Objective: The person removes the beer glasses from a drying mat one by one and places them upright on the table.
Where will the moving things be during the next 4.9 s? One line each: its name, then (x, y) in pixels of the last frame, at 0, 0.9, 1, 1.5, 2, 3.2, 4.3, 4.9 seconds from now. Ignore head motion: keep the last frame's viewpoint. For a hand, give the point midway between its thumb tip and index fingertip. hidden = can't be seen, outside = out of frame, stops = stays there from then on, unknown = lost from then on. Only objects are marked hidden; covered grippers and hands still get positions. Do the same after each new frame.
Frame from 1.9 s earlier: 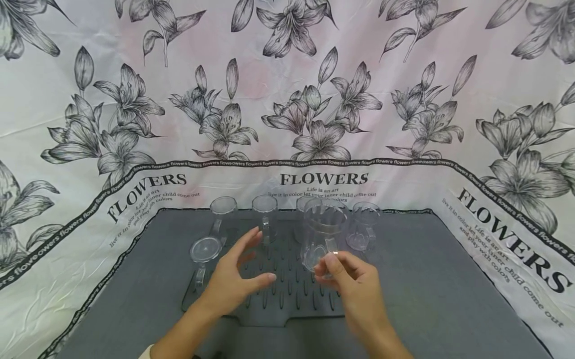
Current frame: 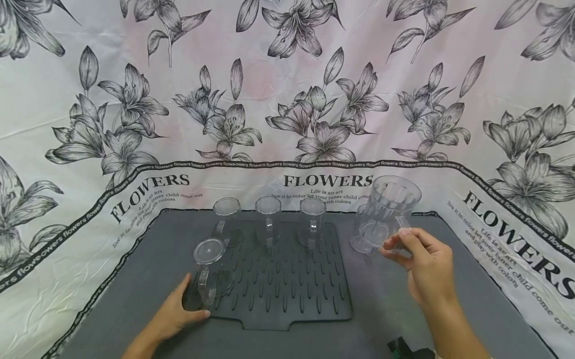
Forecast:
clear beer glass with handle: (388, 213) (412, 201) (413, 204) (412, 217) (406, 227) stops
right hand: (399, 234) (424, 220) (425, 220) (422, 229) (416, 237) (426, 236) (440, 235) (384, 246)

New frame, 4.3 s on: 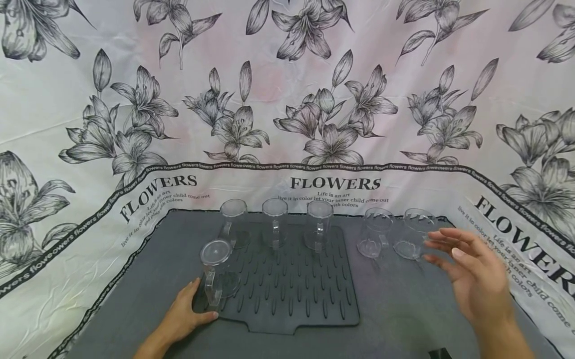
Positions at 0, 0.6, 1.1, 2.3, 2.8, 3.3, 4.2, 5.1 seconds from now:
right hand: (449, 239) (391, 249) (334, 256) (263, 268) (243, 274) (230, 280) (212, 286) (223, 284)

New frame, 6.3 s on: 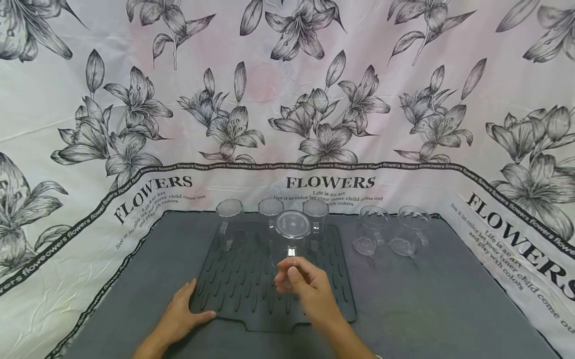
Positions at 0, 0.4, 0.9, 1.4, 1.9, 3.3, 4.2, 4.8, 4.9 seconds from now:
clear beer glass with handle: (293, 242) (305, 234) (307, 238) (308, 245) (307, 248) (296, 263) (293, 249) (297, 246) (297, 246)
right hand: (287, 267) (303, 261) (310, 262) (309, 268) (307, 273) (303, 284) (317, 270) (315, 259) (313, 260)

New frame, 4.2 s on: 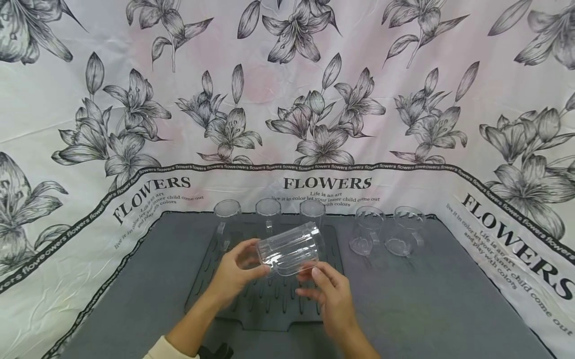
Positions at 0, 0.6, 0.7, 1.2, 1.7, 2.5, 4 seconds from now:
clear beer glass with handle: (289, 248) (293, 245) (293, 245) (292, 245) (291, 244) (292, 243) (337, 225)
left hand: (270, 253) (281, 259) (282, 259) (286, 259) (291, 259) (287, 261) (211, 292)
right hand: (312, 268) (310, 258) (308, 258) (299, 258) (287, 259) (294, 259) (352, 241)

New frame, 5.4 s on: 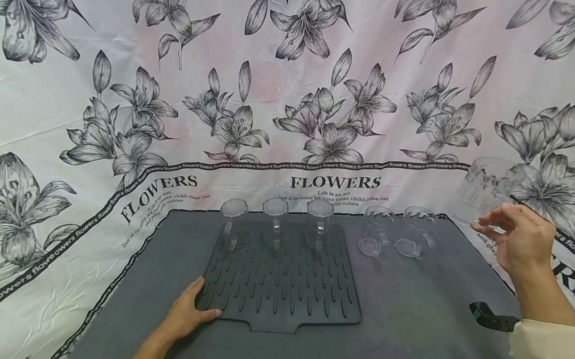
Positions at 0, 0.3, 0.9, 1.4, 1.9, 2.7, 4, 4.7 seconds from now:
clear beer glass with handle: (482, 191) (476, 206) (462, 227) (455, 233) stops
right hand: (497, 207) (493, 218) (483, 236) (475, 243) (474, 246) (480, 241) (525, 224) (477, 228)

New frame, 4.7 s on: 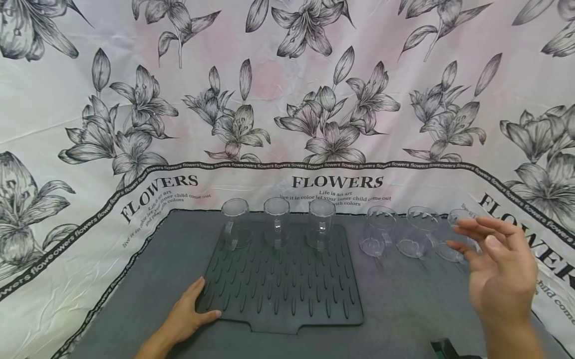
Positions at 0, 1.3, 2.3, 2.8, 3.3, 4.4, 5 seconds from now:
clear beer glass with handle: (322, 224) (322, 224) (322, 224) (322, 224) (321, 224) (336, 221) (329, 227)
right hand: (483, 228) (364, 213) (337, 226) (327, 229) (319, 232) (336, 235) (339, 240)

